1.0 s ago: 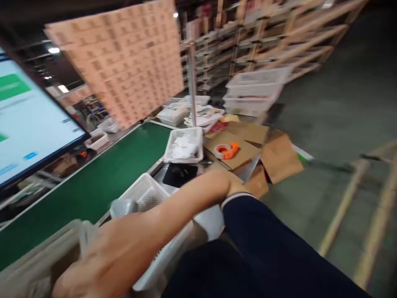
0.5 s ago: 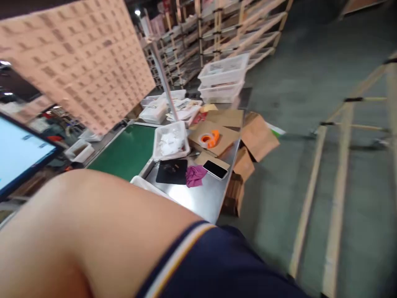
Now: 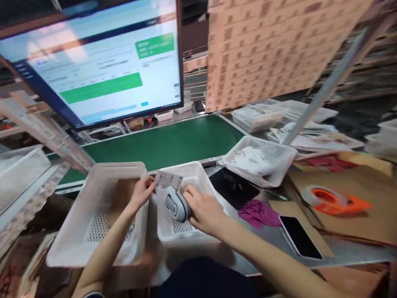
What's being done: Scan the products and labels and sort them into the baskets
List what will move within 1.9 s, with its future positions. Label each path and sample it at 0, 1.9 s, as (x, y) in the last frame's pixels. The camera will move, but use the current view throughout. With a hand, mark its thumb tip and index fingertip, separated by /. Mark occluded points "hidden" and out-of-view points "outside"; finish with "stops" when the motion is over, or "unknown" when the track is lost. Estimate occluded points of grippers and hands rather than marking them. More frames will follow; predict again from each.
gray barcode scanner: (176, 204) (221, 212)
left hand: (155, 182)/(154, 184) (125, 212)/(124, 214)
right hand: (187, 214)/(182, 202) (231, 219)/(214, 209)

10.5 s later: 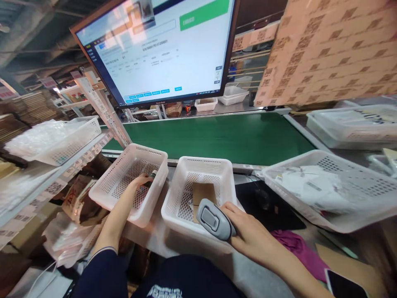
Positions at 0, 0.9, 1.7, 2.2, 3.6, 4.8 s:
gray barcode scanner: (214, 220) (214, 217) (206, 223) (203, 229) (214, 259) (218, 264)
green tube with white cap: (150, 178) (193, 180) (197, 179) (187, 181) (198, 188) (173, 179)
left hand: (155, 178)/(151, 178) (196, 183)/(193, 180) (200, 179)/(200, 184) (183, 179)/(189, 182) (192, 198)/(183, 187) (180, 194)/(164, 184)
right hand: (232, 233)/(217, 223) (237, 234)/(224, 216) (228, 234)/(212, 206) (223, 238)/(205, 207) (247, 259)/(222, 232) (212, 243)/(210, 239)

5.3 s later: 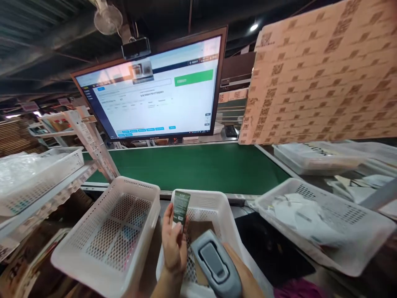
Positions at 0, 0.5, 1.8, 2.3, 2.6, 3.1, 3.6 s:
gray barcode scanner: (215, 263) (205, 263) outside outside outside outside outside
green tube with white cap: (180, 209) (179, 204) (177, 215) (194, 231) (189, 232) (185, 238) (183, 239)
left hand: (178, 218)/(171, 204) (180, 217)/(169, 199) (178, 226)/(172, 213) (199, 240)/(195, 234) (203, 246)/(189, 230) (197, 249)/(186, 234) (196, 247)/(181, 235)
right hand: (208, 273)/(206, 257) (207, 275)/(207, 266) outside outside outside outside outside

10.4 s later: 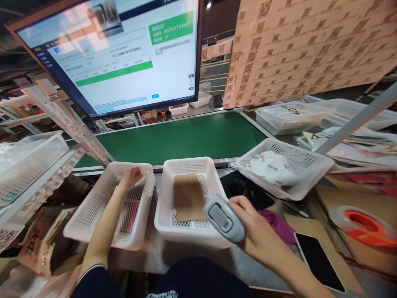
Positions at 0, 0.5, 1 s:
gray barcode scanner: (223, 219) (196, 194) (222, 207)
white printed label: (140, 179) (174, 176) (195, 212)
left hand: (141, 174)/(138, 175) (166, 169)/(168, 170) (128, 185)/(124, 184)
right hand: (236, 230)/(226, 216) (210, 203)/(201, 193) (234, 214)/(224, 210)

